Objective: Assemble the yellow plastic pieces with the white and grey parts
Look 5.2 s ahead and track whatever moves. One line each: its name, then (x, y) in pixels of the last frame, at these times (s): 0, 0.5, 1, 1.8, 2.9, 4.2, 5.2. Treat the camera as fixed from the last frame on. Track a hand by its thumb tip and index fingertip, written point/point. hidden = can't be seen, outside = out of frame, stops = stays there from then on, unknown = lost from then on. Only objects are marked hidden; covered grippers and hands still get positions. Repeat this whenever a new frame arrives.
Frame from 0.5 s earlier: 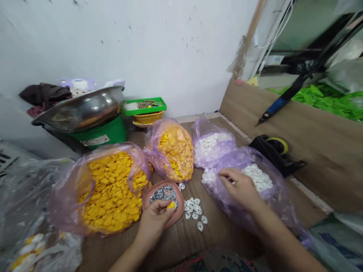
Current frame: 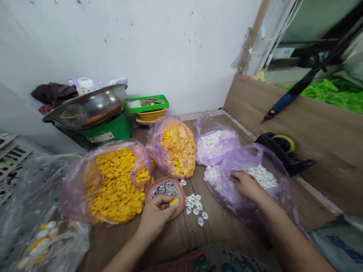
yellow plastic toy body: (174, 202) (176, 208) (164, 215) (165, 214) (40, 244) hidden hidden
white plastic face piece: hidden (190, 199) (168, 215) (168, 214) (43, 238) hidden hidden
left hand: (180, 205)/(175, 199) (183, 213)/(176, 206) (167, 217)/(165, 208) (166, 212)/(164, 208) (37, 241)/(40, 235) (156, 202)/(154, 204) (162, 210)/(169, 204)
right hand: (232, 178)/(229, 181) (189, 203)/(185, 195) (166, 222)/(159, 209) (168, 218)/(161, 209) (173, 209)/(172, 213) (160, 206)/(156, 210) (161, 212)/(158, 214)

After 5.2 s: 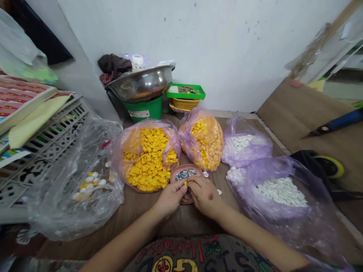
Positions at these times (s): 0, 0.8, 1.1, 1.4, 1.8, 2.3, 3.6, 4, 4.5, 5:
yellow plastic toy body: (185, 183) (187, 192) (189, 190) (192, 187) (190, 185) (187, 181) stops
left hand: (192, 186)/(195, 183) (188, 186)/(188, 187) (190, 186)/(192, 185) (194, 187)/(194, 181) (192, 185)/(189, 179) (190, 181)/(187, 177) stops
right hand: (189, 188)/(184, 189) (190, 188)/(183, 186) (195, 191)/(185, 185) (208, 179)/(198, 173) (213, 157)/(207, 156) (210, 152)/(207, 151) (194, 179)/(186, 178) stops

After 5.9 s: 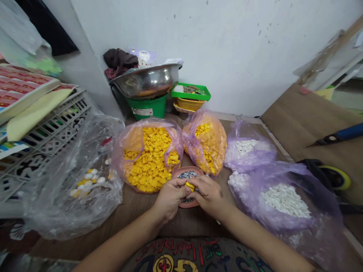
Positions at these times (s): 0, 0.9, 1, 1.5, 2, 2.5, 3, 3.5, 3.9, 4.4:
yellow plastic toy body: (189, 187) (191, 193) (193, 194) (196, 201) (198, 205) (195, 189) (192, 183) (194, 182) (200, 181) (199, 183)
white and grey plastic part: (207, 176) (207, 176) (207, 176) (207, 176) (207, 176) (207, 176) (207, 176) (207, 177) (202, 183) (203, 185)
left hand: (193, 187)/(192, 182) (194, 196)/(192, 190) (194, 197)/(195, 191) (196, 204)/(196, 197) (201, 213)/(202, 194) (202, 197)/(201, 182) (197, 185)/(192, 179) (200, 183)/(195, 178) (203, 183)/(200, 177) (202, 184)/(199, 179)
right hand: (191, 188)/(185, 182) (194, 197)/(191, 198) (195, 198)/(190, 197) (197, 211)/(187, 194) (198, 209)/(193, 212) (198, 193)/(194, 190) (225, 171)/(219, 170) (209, 182)/(206, 181) (204, 184)/(203, 181) (205, 184)/(208, 177)

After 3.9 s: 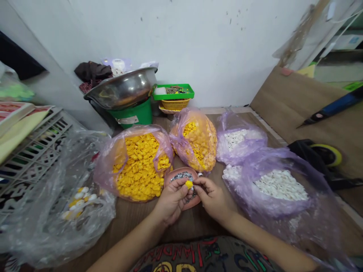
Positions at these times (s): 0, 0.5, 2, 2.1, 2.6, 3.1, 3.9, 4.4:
yellow plastic toy body: (189, 184) (187, 187) (185, 186) (185, 185) (190, 191) (188, 196) (175, 186) (176, 194)
white plastic face piece: hidden hidden hidden hidden (258, 171) (194, 193) (190, 188) (188, 186)
left hand: (191, 187)/(189, 180) (190, 188)/(188, 182) (193, 187)/(188, 183) (192, 186)/(187, 183) (198, 195)/(193, 187) (192, 199)/(192, 192) (180, 188)/(177, 182) (183, 196)/(180, 190)
right hand: (195, 187)/(192, 184) (194, 187)/(197, 179) (236, 177)/(226, 171) (257, 176)/(249, 175) (255, 173)/(251, 171) (192, 192)/(188, 191) (198, 184)/(193, 183) (189, 189)/(184, 187)

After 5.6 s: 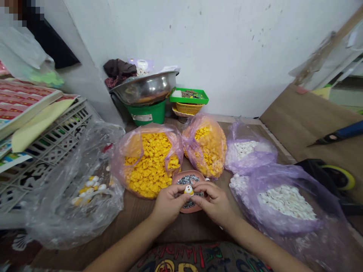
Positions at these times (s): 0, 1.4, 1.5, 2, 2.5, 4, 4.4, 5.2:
yellow plastic toy body: (189, 193) (188, 195) (183, 196) (86, 186) hidden hidden hidden hidden
white plastic face piece: (189, 189) (190, 196) (186, 197) (92, 182) hidden hidden hidden hidden
left hand: (192, 194)/(193, 188) (191, 195)/(193, 195) (186, 194)/(184, 192) (95, 181)/(95, 176) (154, 175)/(156, 171) (191, 188)/(191, 191) (192, 188)/(190, 192) (189, 186)/(184, 181)
right hand: (193, 194)/(192, 194) (189, 197)/(185, 195) (187, 199)/(181, 193) (192, 198)/(188, 201) (195, 193)/(192, 194) (191, 190)/(184, 189) (192, 189)/(185, 188) (205, 164)/(198, 160)

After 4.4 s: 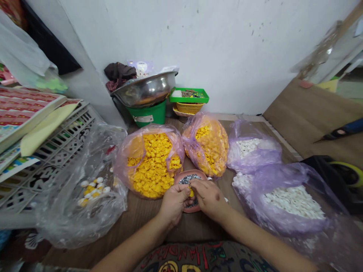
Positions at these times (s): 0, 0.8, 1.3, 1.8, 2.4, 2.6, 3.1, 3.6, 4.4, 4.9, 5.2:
yellow plastic toy body: (192, 193) (188, 188) (191, 187) (187, 188) (188, 187) (188, 188) (189, 192) (191, 196) (191, 195) (189, 193) (186, 187)
yellow plastic half shell: hidden hidden (202, 172) (190, 186) (190, 186) (190, 186) (190, 193) hidden hidden hidden hidden
left hand: (194, 187)/(192, 192) (190, 185)/(185, 181) (195, 189)/(189, 182) (192, 193)/(186, 183) (194, 192)/(188, 181) (194, 193)/(188, 182) (192, 196)/(189, 189) (196, 202)/(187, 193) (191, 195)/(195, 182) (195, 199)/(188, 189) (187, 194)/(188, 191)
right hand: (194, 188)/(187, 188) (207, 164)/(200, 160) (203, 168)/(200, 165) (190, 188)/(189, 184) (192, 186)/(188, 185) (193, 186)/(188, 186) (193, 193)/(185, 190) (194, 195)/(188, 195) (189, 203)/(184, 184) (193, 195)/(185, 185) (195, 192)/(189, 177)

